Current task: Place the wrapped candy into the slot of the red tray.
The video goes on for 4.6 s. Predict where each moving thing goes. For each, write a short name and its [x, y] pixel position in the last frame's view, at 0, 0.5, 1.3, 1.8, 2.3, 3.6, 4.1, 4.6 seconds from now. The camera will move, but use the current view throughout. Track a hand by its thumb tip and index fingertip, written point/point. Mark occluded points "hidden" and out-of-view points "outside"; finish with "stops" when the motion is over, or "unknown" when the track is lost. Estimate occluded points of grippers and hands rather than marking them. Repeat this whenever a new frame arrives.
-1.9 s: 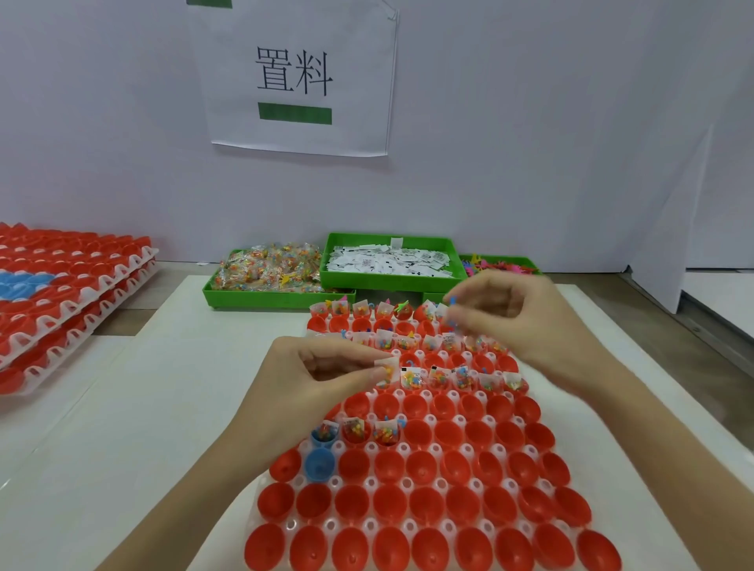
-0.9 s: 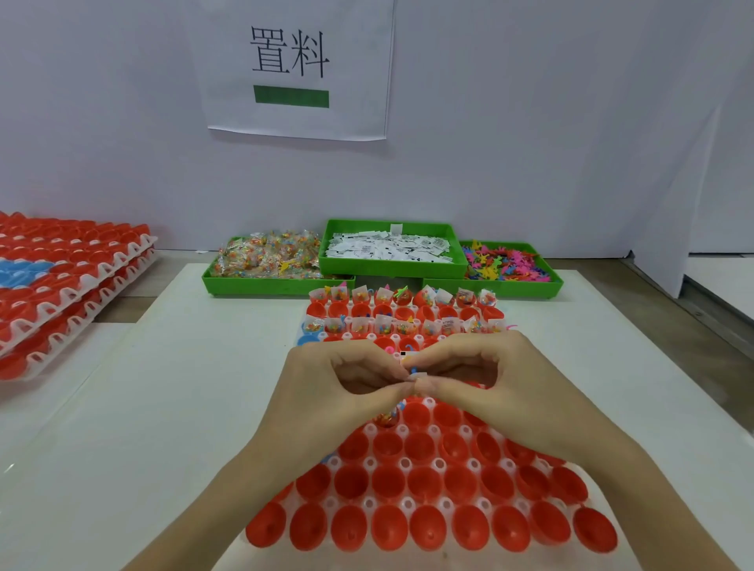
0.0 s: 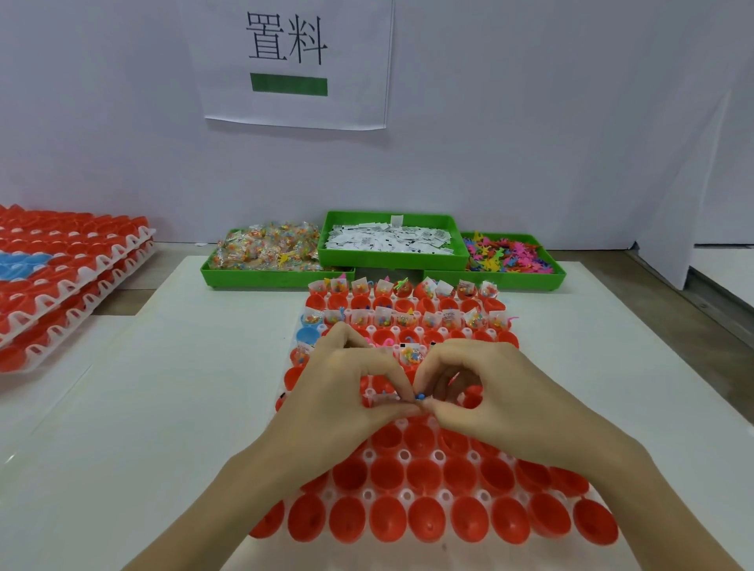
clear-wrapped colorful candy: hidden hidden hidden hidden hidden hidden [303, 263] [319, 295]
left hand: [423, 413]/[415, 395] [430, 403]/[421, 391] [420, 398]/[414, 395] [421, 402]/[415, 399] [288, 251]/[289, 233] [279, 251]/[294, 240] [293, 259]/[305, 260] [324, 303]/[311, 273]
right hand: [428, 402]/[417, 395] [422, 396]/[421, 391] [420, 397]/[417, 399] [419, 392]/[416, 383] [471, 306]/[451, 319] [492, 292]/[473, 306] [495, 296]/[477, 309] [470, 284]/[452, 285]

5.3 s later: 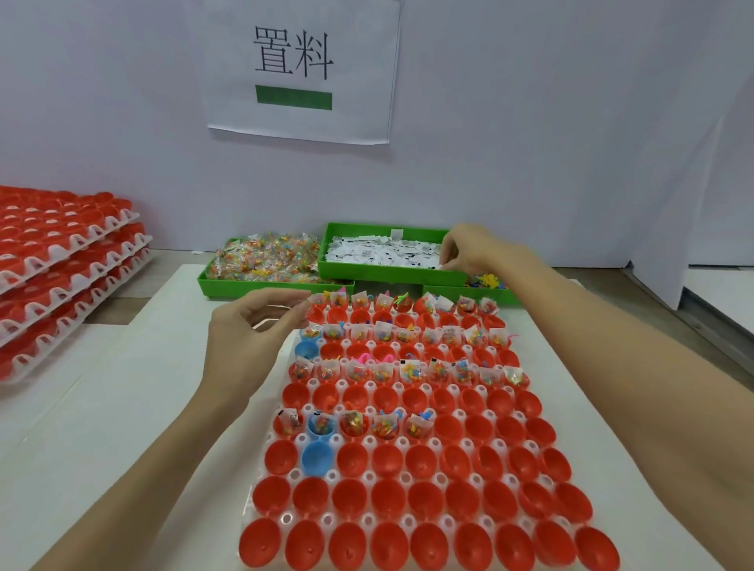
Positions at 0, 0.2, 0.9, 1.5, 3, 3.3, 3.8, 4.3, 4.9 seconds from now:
clear-wrapped colorful candy: [313, 299] [318, 301] [322, 303] [375, 325] [384, 341] [366, 328] [357, 325] [357, 326] [364, 331]
small white paper slip: hidden [445, 254] [445, 240] [434, 297] [372, 338] [354, 326] [347, 322] [347, 323] [357, 327]
small purple plastic toy: hidden hidden hidden hidden hidden hidden hidden [492, 272] [491, 254]
left hand: [308, 302]/[307, 288] [311, 304]/[312, 295] [314, 310]/[318, 294] [365, 329]/[361, 320] [379, 344]/[373, 334] [364, 334]/[359, 324] [357, 328]/[351, 319] [358, 329]/[352, 322] [362, 333]/[362, 317]
right hand: [446, 268]/[446, 268] [441, 254]/[461, 266] [454, 244]/[449, 252] [448, 300]/[435, 319] [499, 261]/[481, 262] [473, 280]/[473, 277] [474, 281]/[485, 279] [493, 269]/[493, 270] [495, 257]/[489, 250]

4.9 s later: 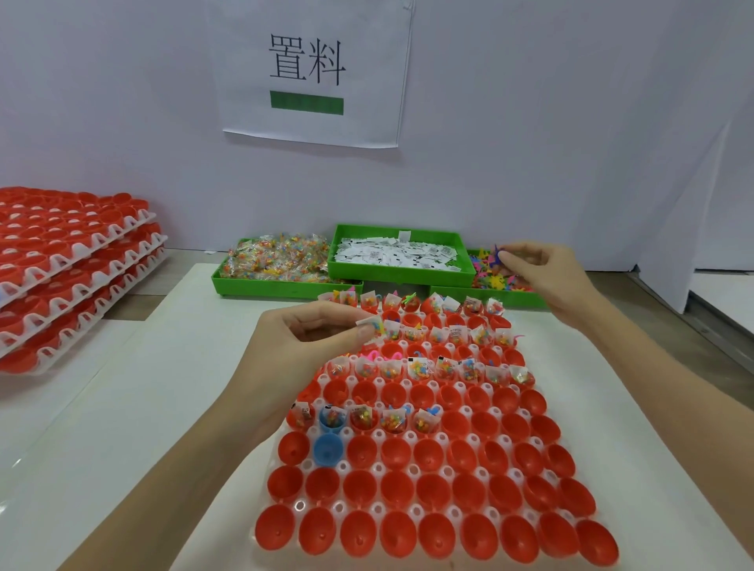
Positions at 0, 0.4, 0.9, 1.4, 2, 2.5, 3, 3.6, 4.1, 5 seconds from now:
clear-wrapped colorful candy: [376, 327] [405, 354] [437, 380] [463, 418] [456, 419] [462, 417] [459, 419] stops
small white paper slip: [369, 324] [400, 349] [436, 384] [463, 426] hidden hidden hidden [455, 417] stops
small purple plastic toy: [497, 255] [449, 343] [435, 365] [464, 409] hidden hidden hidden [449, 409] stops
left hand: [373, 329]/[374, 314] [400, 357]/[402, 336] [433, 381]/[429, 369] [469, 417]/[467, 404] [459, 414]/[469, 408] [458, 415]/[468, 406] [459, 415]/[460, 409] [427, 311]/[430, 322] [304, 274]/[306, 267] [279, 269]/[291, 264]
right hand: [502, 259]/[496, 252] [454, 344]/[452, 330] [446, 365]/[433, 357] [464, 413]/[458, 399] [462, 422]/[453, 414] [464, 421]/[452, 417] [464, 421]/[457, 413] [471, 359]/[470, 364] [499, 329]/[487, 344] [500, 326]/[489, 342]

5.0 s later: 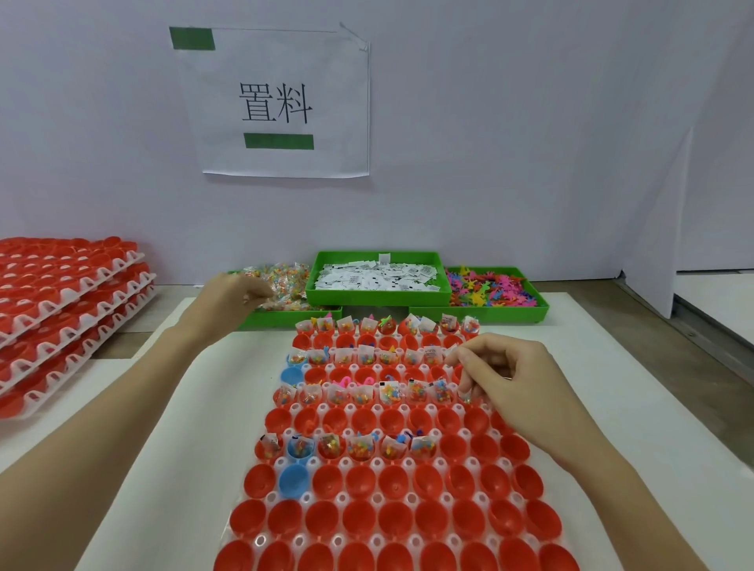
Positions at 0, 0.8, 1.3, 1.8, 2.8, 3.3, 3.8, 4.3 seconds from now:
clear-wrapped colorful candy: [270, 295] [302, 323] [325, 352] [326, 354] [327, 356] [328, 355] [334, 359] [365, 388]
small white paper slip: hidden hidden hidden hidden [410, 275] [426, 264] [401, 352] [361, 378]
left hand: [258, 300]/[269, 295] [296, 331]/[297, 315] [319, 357]/[322, 341] [315, 358]/[322, 344] [316, 363]/[323, 349] [317, 362]/[324, 349] [339, 369]/[334, 343] [356, 396]/[352, 387]
right hand: [460, 347]/[449, 363] [455, 353]/[444, 369] [424, 289]/[414, 287] [399, 289]/[411, 289] [405, 278]/[410, 279] [427, 262]/[415, 256] [406, 350]/[407, 349] [371, 383]/[360, 375]

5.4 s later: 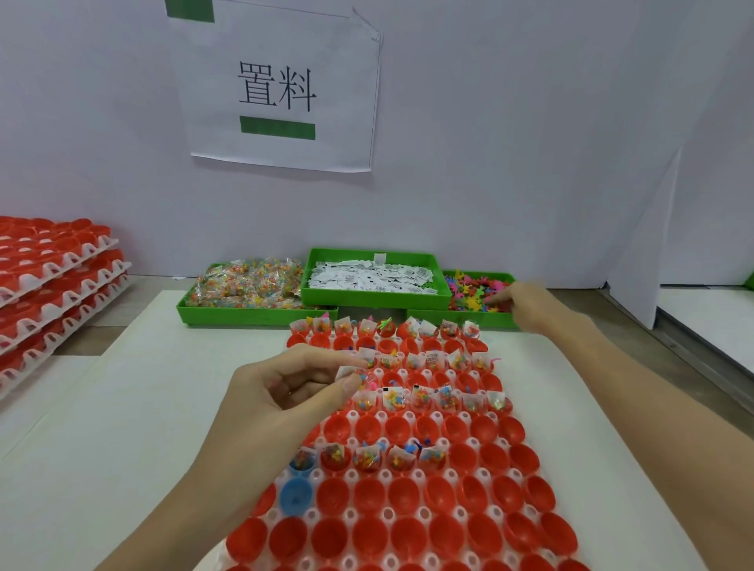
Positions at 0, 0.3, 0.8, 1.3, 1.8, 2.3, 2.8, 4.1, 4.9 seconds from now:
clear-wrapped colorful candy: [357, 377] [354, 375] [355, 377] [363, 386] [399, 421] [438, 409] [477, 453] [463, 455] [462, 459]
small white paper slip: [348, 373] [344, 372] [345, 375] [353, 381] [398, 418] [436, 405] [476, 460] [464, 458] [461, 456]
small pink plastic toy: hidden hidden [515, 278] [490, 286] [412, 405] [442, 393] [480, 432] hidden [466, 444]
left hand: [356, 384]/[362, 361] [353, 380]/[357, 360] [354, 381]/[359, 360] [361, 388]/[365, 368] [399, 424]/[397, 407] [442, 417]/[436, 405] [482, 453]/[482, 441] [474, 457]/[459, 445] [252, 302]/[279, 268]
right hand: [519, 308]/[489, 302] [501, 301]/[502, 301] [535, 289]/[519, 273] [502, 267]/[499, 259] [407, 387]/[403, 363] [452, 415]/[440, 385] [477, 444]/[470, 432] [461, 448]/[464, 448] [472, 365]/[466, 394]

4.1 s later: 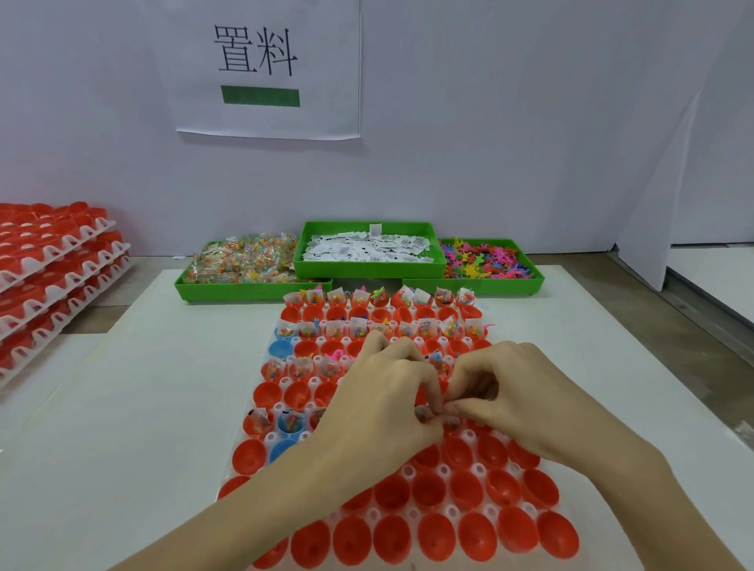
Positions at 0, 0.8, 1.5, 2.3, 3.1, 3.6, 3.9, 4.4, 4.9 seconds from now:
clear-wrapped colorful candy: hidden hidden [255, 244] [301, 319] [298, 325] [298, 321] [317, 331] [311, 328] [307, 329]
small white paper slip: hidden hidden hidden hidden [388, 248] [397, 222] [394, 254] [412, 240] [408, 232]
left hand: [458, 417]/[444, 406] [247, 277]/[272, 242] [251, 258]/[252, 260] [297, 319]/[298, 316] [291, 321]/[291, 321] [291, 318]/[292, 315] [310, 329]/[309, 324] [303, 327]/[304, 320] [302, 327]/[302, 321]
right hand: [446, 410]/[448, 409] [455, 328]/[449, 357] [456, 327]/[455, 356] [429, 257]/[413, 247] [391, 246]/[398, 256] [405, 216]/[404, 227] [400, 246]/[400, 250] [419, 231]/[417, 229] [402, 229]/[414, 241]

